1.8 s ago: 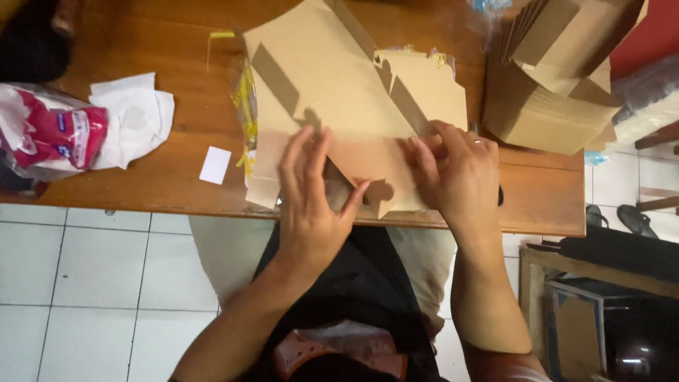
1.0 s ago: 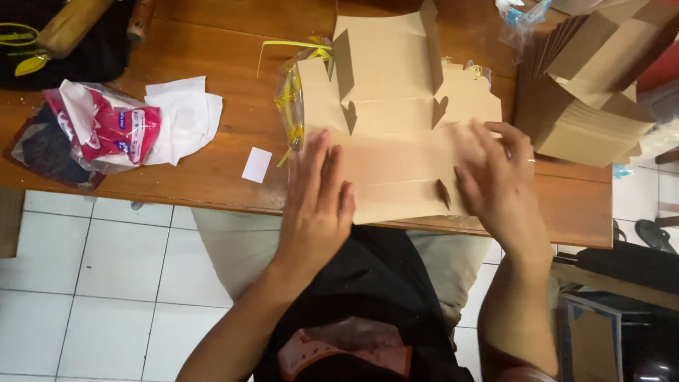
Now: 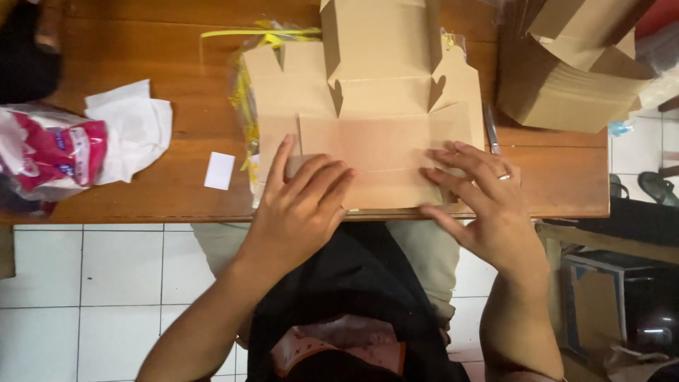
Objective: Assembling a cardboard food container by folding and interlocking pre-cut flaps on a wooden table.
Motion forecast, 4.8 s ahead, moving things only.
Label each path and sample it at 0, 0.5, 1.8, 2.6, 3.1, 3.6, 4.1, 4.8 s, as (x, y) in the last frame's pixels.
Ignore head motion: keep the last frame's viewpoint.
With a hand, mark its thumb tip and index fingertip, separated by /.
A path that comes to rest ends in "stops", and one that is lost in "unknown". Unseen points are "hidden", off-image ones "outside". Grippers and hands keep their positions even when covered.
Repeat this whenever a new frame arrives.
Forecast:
brown die-cut cardboard food box: (385, 106) (398, 95) (396, 82) (400, 88) (398, 136) (413, 153) (418, 155) (431, 133)
left hand: (340, 194)/(350, 175) (361, 174)/(361, 162) (401, 185)/(390, 160) (356, 179)/(342, 139) (332, 225)/(358, 205) (292, 194)/(331, 181) (319, 211)/(362, 177) (360, 190)/(373, 158)
right hand: (420, 209)/(425, 173) (435, 198)/(437, 163) (416, 186)/(445, 137) (428, 171)/(432, 154) (416, 230)/(422, 194) (445, 252)/(449, 176) (495, 230)/(459, 172) (487, 187)/(462, 164)

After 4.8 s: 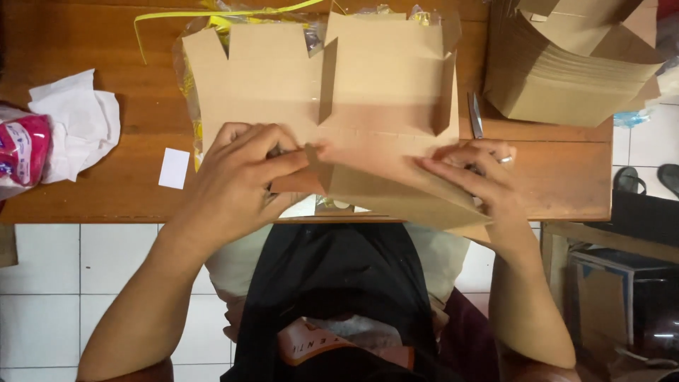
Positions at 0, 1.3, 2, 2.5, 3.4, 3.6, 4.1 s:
brown die-cut cardboard food box: (387, 127) (393, 105) (366, 92) (364, 96) (357, 163) (366, 161) (368, 157)
left hand: (311, 190)/(323, 156) (340, 150)/(296, 141) (348, 173)/(358, 146) (346, 202)/(333, 162) (234, 192)/(289, 139) (245, 180)/(309, 156) (249, 174)/(307, 155)
right hand: (449, 191)/(424, 163) (423, 163)/(485, 98) (400, 131)/(450, 80) (409, 159)/(492, 83) (463, 205)/(463, 210) (461, 189)/(449, 163) (439, 154)/(410, 150)

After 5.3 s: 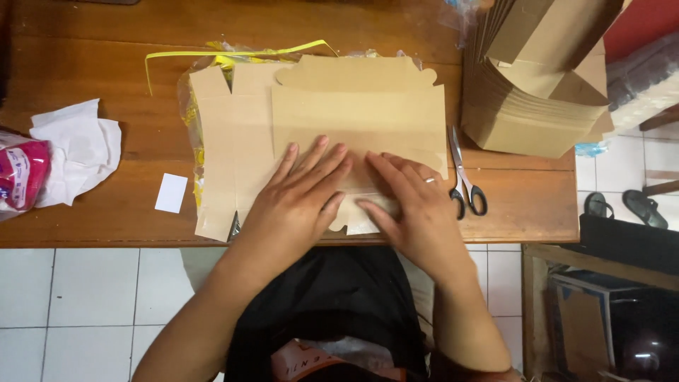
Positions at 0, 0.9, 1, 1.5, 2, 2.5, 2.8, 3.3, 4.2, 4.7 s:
brown die-cut cardboard food box: (359, 127) (361, 134) (358, 120) (348, 170) (363, 189) (355, 202) (358, 212) (361, 224) (361, 212) (343, 176)
left hand: (340, 197)/(350, 162) (316, 180)/(261, 113) (310, 180)/(242, 106) (246, 172)/(266, 181) (289, 103)/(286, 54) (299, 110)/(303, 77) (295, 116)/(306, 109) (342, 154)/(327, 150) (296, 161)/(273, 108) (277, 127)/(265, 64)
right hand: (358, 203)/(371, 155) (445, 142)/(468, 104) (443, 151)/(460, 109) (452, 183)/(440, 176) (406, 83)/(423, 30) (406, 126)/(392, 68) (400, 123)/(392, 111) (398, 163)/(386, 119) (403, 162)/(460, 100) (410, 130)/(443, 72)

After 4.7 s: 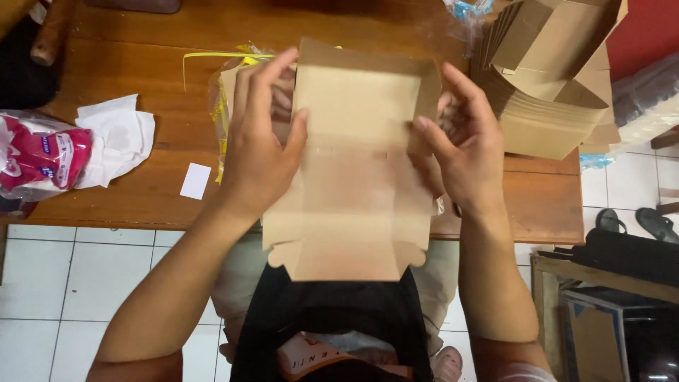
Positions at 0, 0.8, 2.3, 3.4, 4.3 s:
brown die-cut cardboard food box: (355, 159) (367, 143) (342, 147) (326, 149) (332, 131)
left hand: (298, 112)/(292, 53) (311, 102)/(308, 57) (393, 163)/(392, 158) (389, 168)/(383, 161) (381, 167)/(377, 128)
right hand: (418, 122)/(448, 68) (457, 116)/(473, 103) (413, 157)/(415, 152) (399, 171)/(405, 160) (377, 158)/(378, 147)

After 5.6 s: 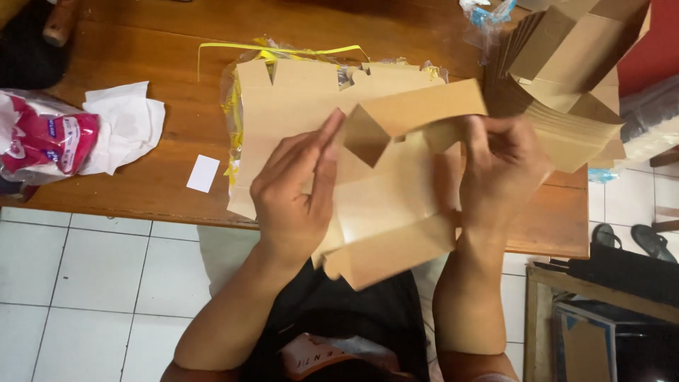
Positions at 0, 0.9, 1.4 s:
brown die-cut cardboard food box: (401, 175) (419, 157) (463, 169)
left hand: (331, 148)/(335, 117) (380, 169)/(384, 154) (441, 204)/(452, 182)
right hand: (477, 118)/(476, 131) (400, 170)/(410, 169) (448, 194)/(451, 192)

